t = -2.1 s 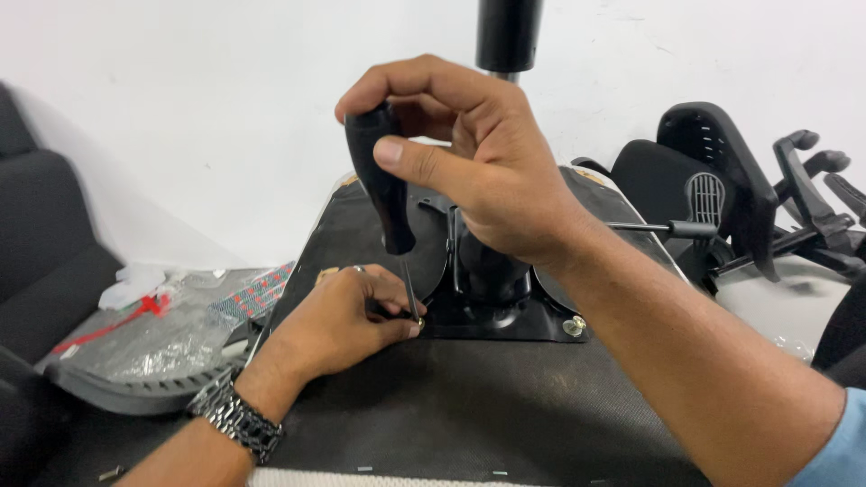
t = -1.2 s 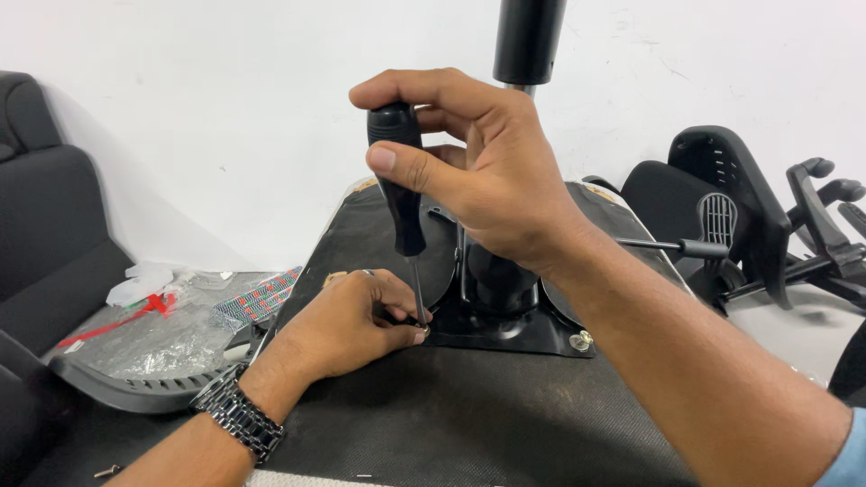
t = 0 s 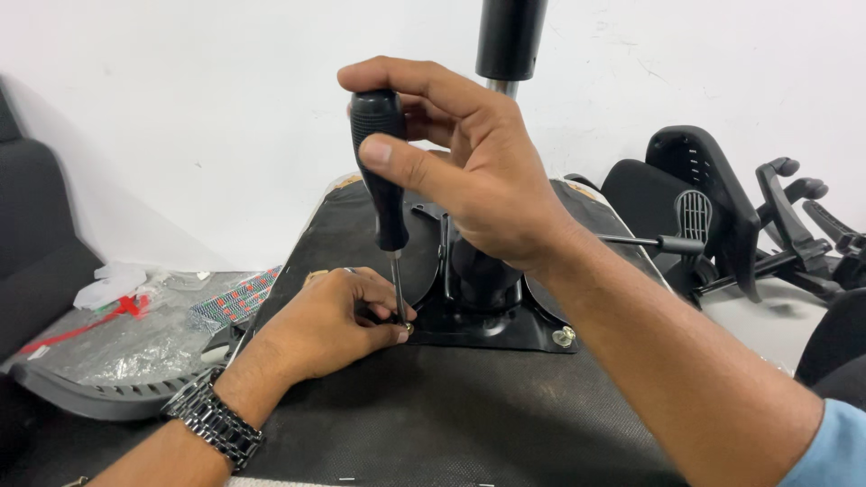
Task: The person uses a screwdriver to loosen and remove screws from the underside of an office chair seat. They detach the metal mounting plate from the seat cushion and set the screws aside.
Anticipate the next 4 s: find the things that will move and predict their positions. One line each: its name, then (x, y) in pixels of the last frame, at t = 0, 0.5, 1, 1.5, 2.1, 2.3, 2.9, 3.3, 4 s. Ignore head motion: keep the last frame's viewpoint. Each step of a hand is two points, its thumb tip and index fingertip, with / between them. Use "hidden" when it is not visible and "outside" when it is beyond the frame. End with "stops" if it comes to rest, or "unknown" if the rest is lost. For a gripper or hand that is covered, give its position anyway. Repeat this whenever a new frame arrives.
black-handled screwdriver: (388, 207) (387, 208) (391, 217) (396, 217) (396, 214) (395, 216) (373, 218) (390, 209) (393, 200)
left hand: (405, 335)/(408, 317) (409, 337)/(411, 320) (419, 339)/(399, 331) (427, 338)/(405, 333) (425, 335)/(404, 327) (422, 336)/(402, 329) (413, 331)/(401, 324) stops
right hand: (371, 156)/(353, 86) (369, 153)/(356, 91) (373, 180)/(360, 118) (376, 179)/(361, 113) (377, 175)/(358, 108) (378, 180)/(360, 115) (362, 173)/(330, 104) (356, 161)/(364, 100) (370, 144)/(374, 72)

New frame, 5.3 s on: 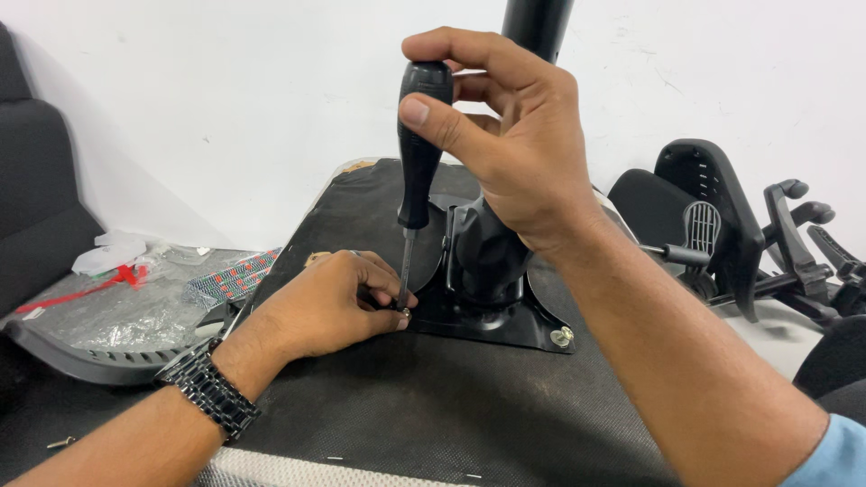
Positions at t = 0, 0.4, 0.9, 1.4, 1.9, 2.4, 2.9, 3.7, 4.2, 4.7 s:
right hand: (422, 104)/(412, 57) (426, 102)/(419, 48) (434, 106)/(420, 53) (418, 102)/(412, 47) (431, 106)/(418, 57) (425, 114)/(420, 59) (433, 109)/(415, 50) (439, 102)/(420, 39) (419, 103)/(414, 46) (429, 95)/(415, 29)

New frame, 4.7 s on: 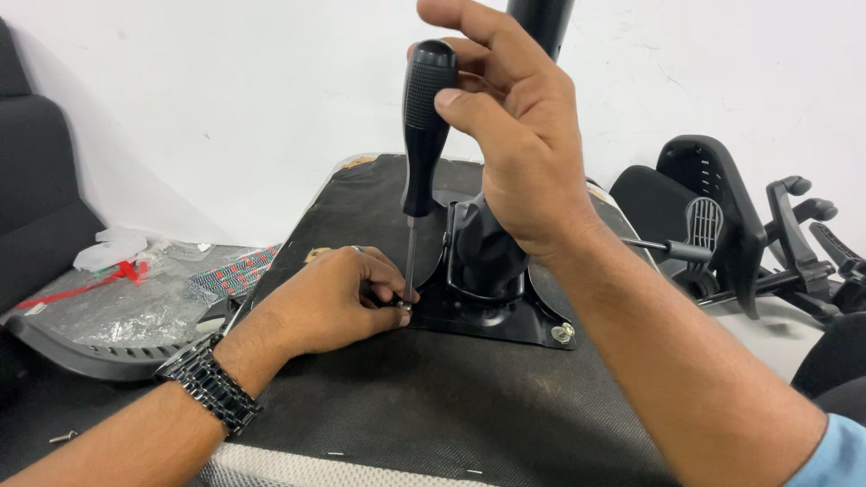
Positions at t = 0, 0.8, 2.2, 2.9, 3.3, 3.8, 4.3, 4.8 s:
right hand: (433, 92)/(420, 24) (441, 81)/(420, 30) (444, 85)/(429, 26) (406, 107)/(418, 38) (417, 106)/(422, 33) (426, 92)/(422, 44) (435, 85)/(425, 35) (440, 84)/(428, 25)

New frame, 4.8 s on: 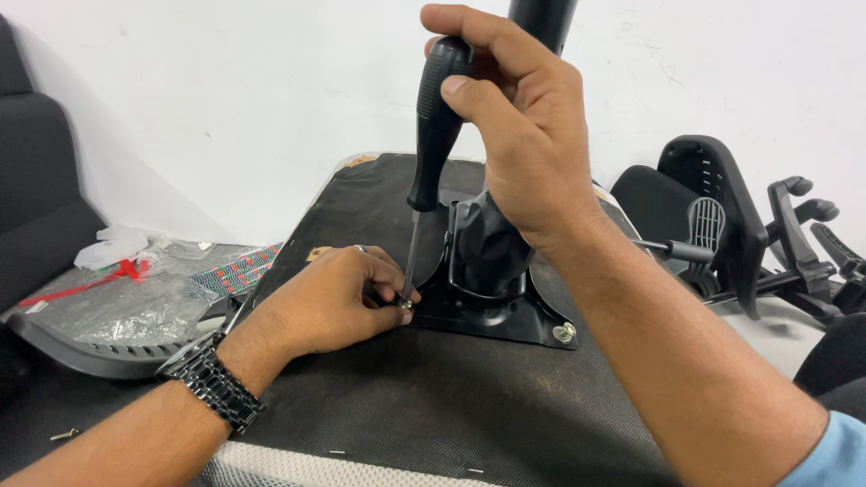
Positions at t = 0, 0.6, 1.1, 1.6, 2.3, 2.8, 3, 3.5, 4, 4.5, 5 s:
left hand: (413, 319)/(413, 303) (413, 319)/(410, 302) (412, 319)/(408, 303) (411, 320)/(410, 304) (411, 319)/(412, 302) (410, 319)/(407, 303) (412, 320)/(405, 303) (407, 320)/(395, 305) (411, 332)/(414, 301) stops
right hand: (444, 84)/(432, 25) (438, 90)/(429, 37) (442, 87)/(428, 26) (443, 81)/(425, 20) (439, 85)/(433, 27) (452, 83)/(440, 24) (439, 92)/(450, 38) (441, 90)/(438, 30) (437, 90)/(431, 25) (428, 99)/(429, 40) (435, 92)/(434, 30)

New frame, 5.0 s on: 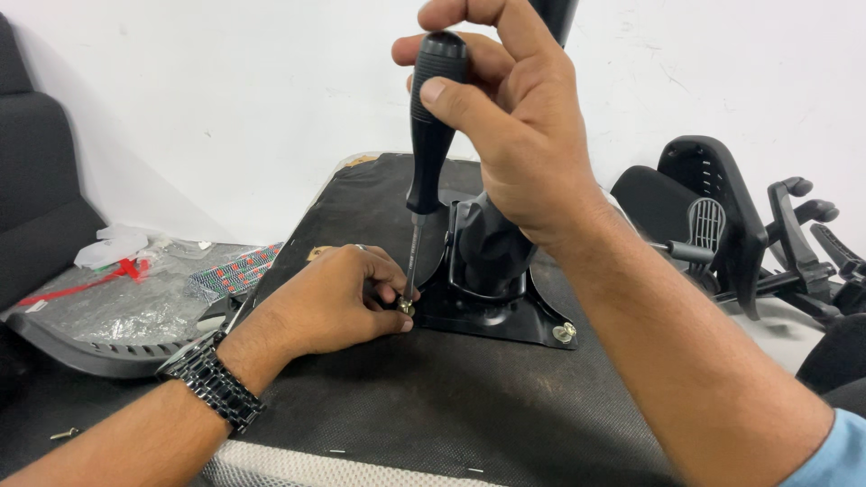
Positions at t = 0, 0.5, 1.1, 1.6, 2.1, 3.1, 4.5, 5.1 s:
right hand: (431, 89)/(429, 26) (437, 75)/(427, 18) (432, 78)/(425, 27) (440, 71)/(424, 16) (435, 83)/(436, 31) (440, 76)/(422, 21) (434, 76)/(428, 22) (426, 77)/(427, 25)

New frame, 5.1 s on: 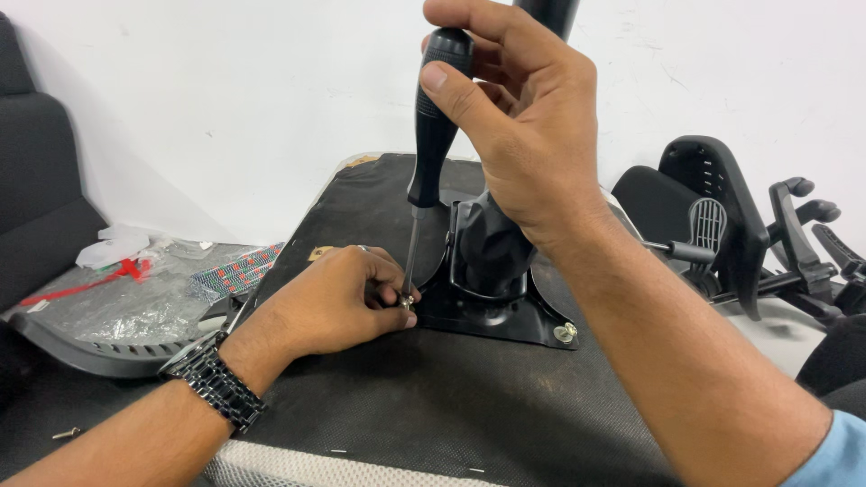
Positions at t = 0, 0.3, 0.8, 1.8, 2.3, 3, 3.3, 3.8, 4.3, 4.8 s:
left hand: (414, 326)/(409, 305) (416, 320)/(410, 304) (408, 318)/(391, 308) (407, 321)/(414, 301) (417, 321)/(406, 303) stops
right hand: (431, 78)/(433, 27) (430, 78)/(433, 24) (432, 85)/(439, 32) (411, 91)/(423, 34) (411, 96)/(421, 34) (441, 77)/(438, 19) (448, 74)/(438, 18) (451, 82)/(437, 16) (435, 89)/(428, 30) (430, 91)/(427, 36)

